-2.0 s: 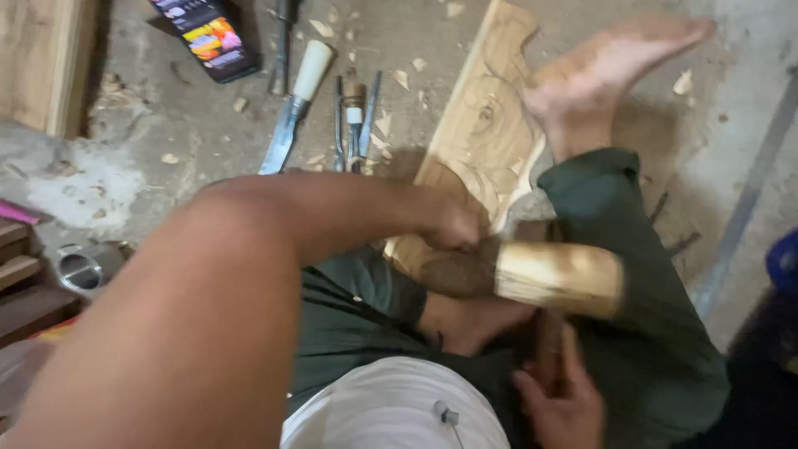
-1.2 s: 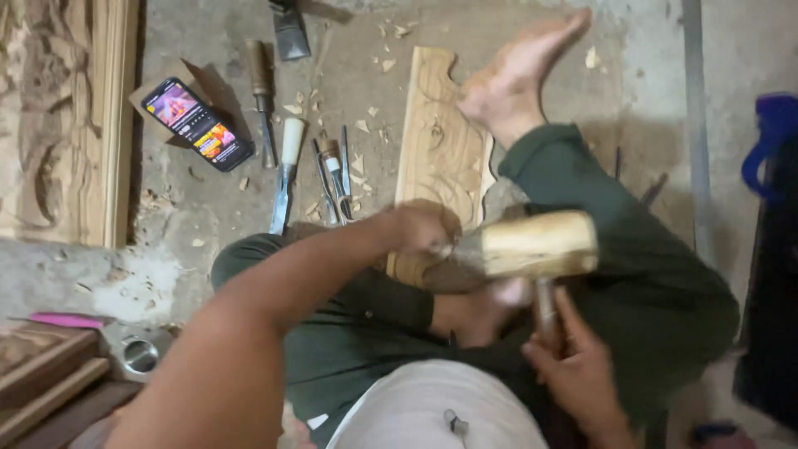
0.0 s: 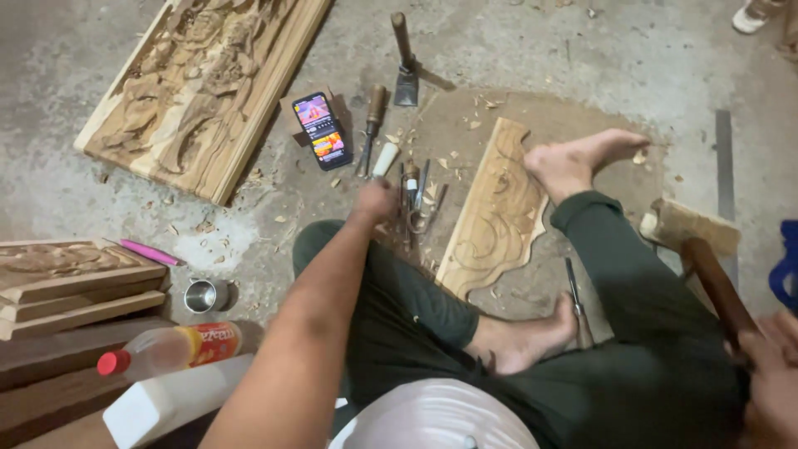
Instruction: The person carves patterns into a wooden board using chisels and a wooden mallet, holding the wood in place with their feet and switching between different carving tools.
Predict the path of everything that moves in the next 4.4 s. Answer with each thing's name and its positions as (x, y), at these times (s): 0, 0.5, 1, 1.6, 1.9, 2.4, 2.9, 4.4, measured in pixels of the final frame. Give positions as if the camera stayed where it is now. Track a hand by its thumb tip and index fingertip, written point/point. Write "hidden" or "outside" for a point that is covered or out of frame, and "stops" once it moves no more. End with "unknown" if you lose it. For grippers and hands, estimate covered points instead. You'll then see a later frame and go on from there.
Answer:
wooden mallet: (696, 243) (688, 249) (683, 241) (675, 231) (683, 239) (692, 240) (696, 217) (680, 247)
thin all-metal carving chisel: (435, 207) (435, 207) (435, 207) (439, 199) (441, 207) (432, 225) (490, 203) (492, 251)
small patterned wooden board with wavy edge: (496, 210) (496, 210) (496, 210) (496, 210) (496, 210) (496, 210) (491, 187) (487, 247)
left hand: (398, 206)/(389, 200) (393, 180)/(385, 181) (409, 194)/(407, 187) (443, 216)/(437, 212) (443, 221)/(435, 215) (445, 233)/(444, 231) (509, 249)/(468, 197) (499, 283)/(475, 250)
right hand: (747, 339)/(769, 326) (734, 335)/(746, 326) unknown

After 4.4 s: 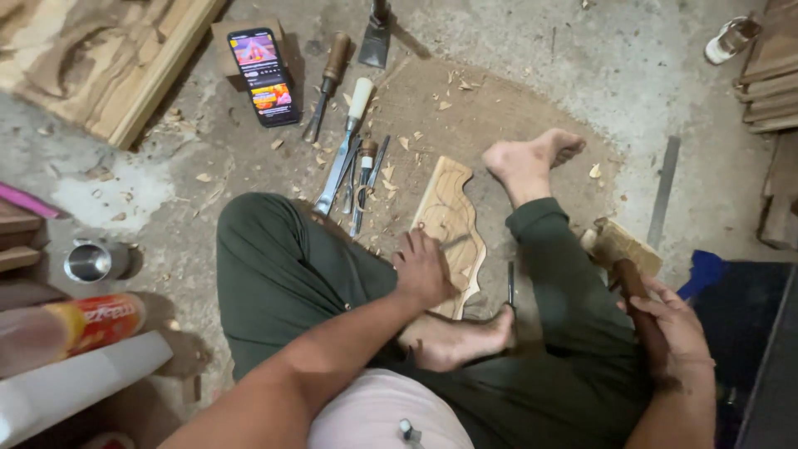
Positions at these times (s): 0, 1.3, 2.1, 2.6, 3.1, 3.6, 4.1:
wooden mallet: (623, 262) (646, 246) (632, 214) (346, 65) (328, 56) (363, 114) (379, 95)
thin all-metal carving chisel: (449, 244) (497, 232) (400, 168) (394, 164) (398, 159) (410, 168) (416, 163)
small patterned wooden board with wavy edge: (443, 237) (449, 217) (431, 235) stops
left hand: (449, 277)/(430, 240) (473, 253)/(425, 212) (434, 189)/(424, 185) (430, 190)/(424, 189) (434, 191)/(430, 189) (441, 192)/(439, 191) (445, 193)/(439, 195)
right hand: (636, 298)/(635, 277) (636, 277)/(644, 255) (599, 280)/(632, 239) (416, 139)/(388, 79) (404, 91)/(361, 68) (413, 121)/(378, 111) (465, 112)/(421, 104)

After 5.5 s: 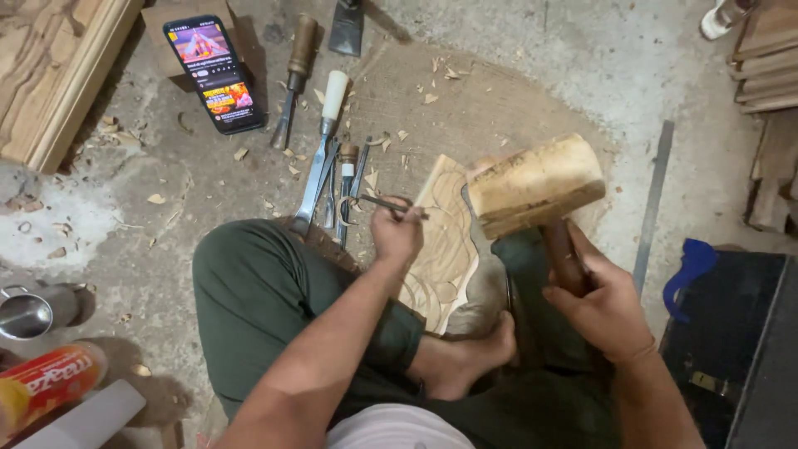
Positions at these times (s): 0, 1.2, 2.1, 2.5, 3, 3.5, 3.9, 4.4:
wooden mallet: (541, 197) (365, 164) (383, 126) (400, 153) (404, 96) (470, 69) (450, 141) (493, 123)
thin all-metal carving chisel: (393, 206) (414, 220) (426, 213) (428, 221) (429, 205) (438, 204) (445, 217) (449, 217)
left hand: (417, 206)/(410, 208) (431, 219)/(426, 220) (438, 224)/(427, 224) (441, 225)/(431, 228) (443, 224)/(434, 223) (448, 227)/(439, 219) (449, 233)/(442, 218) (449, 240)/(447, 223)
right hand: (545, 291)/(562, 220) (463, 176)/(391, 161) (463, 158)/(420, 128) (469, 166)/(443, 144) (484, 144)/(455, 106) (494, 151)/(481, 96) (505, 186)/(484, 137) (532, 196)/(520, 146)

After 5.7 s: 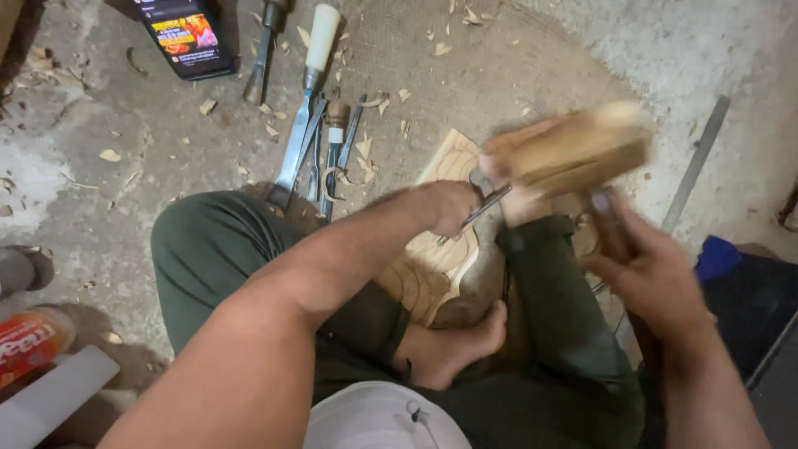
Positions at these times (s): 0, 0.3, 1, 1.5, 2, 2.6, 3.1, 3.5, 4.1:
wooden mallet: (582, 156) (561, 192) (554, 246) (586, 255) (670, 270) (531, 275) (607, 307) (560, 289) (697, 342)
thin all-metal carving chisel: (478, 212) (486, 219) (484, 242) (480, 245) (487, 248) (473, 256) (465, 257) stops
left hand: (455, 237)/(465, 219) (459, 239)/(468, 229) (448, 244)/(461, 242) (442, 244)/(458, 244) (443, 246)/(456, 248) (444, 253)/(455, 254) (438, 249)/(447, 250) (438, 251)/(447, 250) (433, 250)/(441, 247)
right hand: (589, 254)/(621, 187) (566, 274)/(597, 229) (542, 321)/(589, 272) (557, 339)/(604, 292) (584, 346)/(637, 299) (527, 357)/(577, 316) (552, 390)/(600, 349) (522, 379)/(572, 331) (554, 384)/(605, 357)

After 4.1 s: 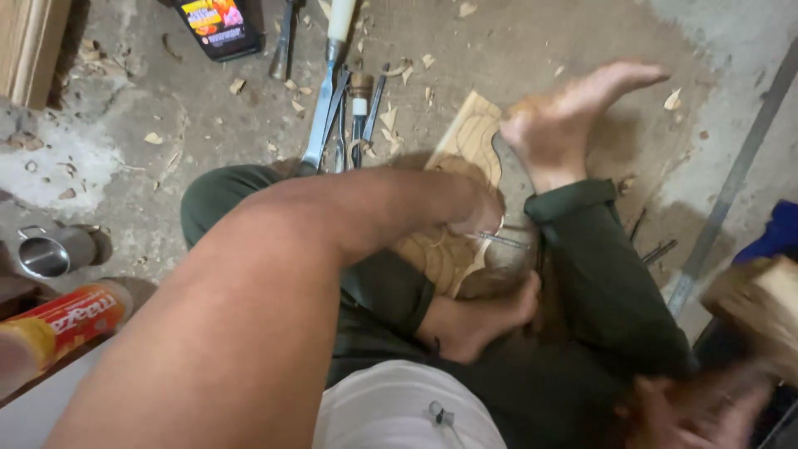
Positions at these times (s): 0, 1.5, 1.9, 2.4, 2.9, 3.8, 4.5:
wooden mallet: (763, 318) (539, 281) (526, 286) (575, 281) (575, 292) (668, 120) outside
thin all-metal carving chisel: (496, 238) hidden hidden hidden (427, 165) (458, 110) (434, 116)
right hand: (593, 362)/(651, 335) (514, 369)/(561, 320) (506, 371)/(541, 317) (505, 353)/(552, 301) (527, 379)/(574, 321) (592, 254)/(673, 166) (502, 87)/(485, 1)

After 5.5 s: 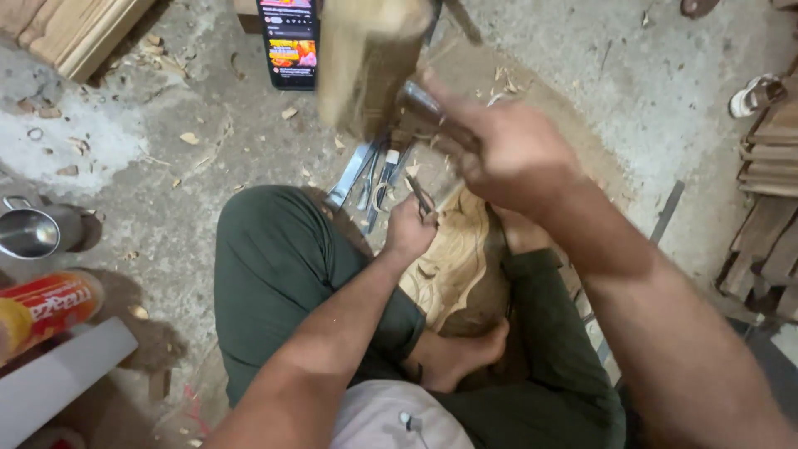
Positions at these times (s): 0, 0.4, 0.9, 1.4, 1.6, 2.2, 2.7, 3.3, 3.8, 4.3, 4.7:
wooden mallet: (380, 69) (396, 108) (355, 156) (527, 132) (617, 87) (518, 147) (594, 130) (680, 205) (629, 244) (558, 282) (540, 292)
thin all-metal carving chisel: (420, 197) (420, 202) (416, 218) (454, 213) (463, 193) (473, 209) (486, 199) (494, 213) (514, 237) (500, 257) (488, 261)
left hand: (433, 214)/(429, 209) (433, 219)/(428, 214) (437, 223)/(427, 224) (460, 210)/(457, 207) (466, 212)/(463, 208) (473, 216)/(469, 214) (469, 215)/(477, 208) (473, 223)/(483, 222) (480, 231)/(487, 237) (478, 240)/(483, 244) (484, 237)/(489, 241)
right hand: (465, 154)/(430, 87) (488, 173)/(436, 131) (461, 222)/(416, 171) (559, 244)/(585, 172) (596, 199)/(645, 127) (576, 222)/(565, 165) (601, 221)/(617, 165) (609, 265)/(659, 227) (578, 308)/(603, 290) (526, 353)/(560, 316) (524, 362)/(559, 327)

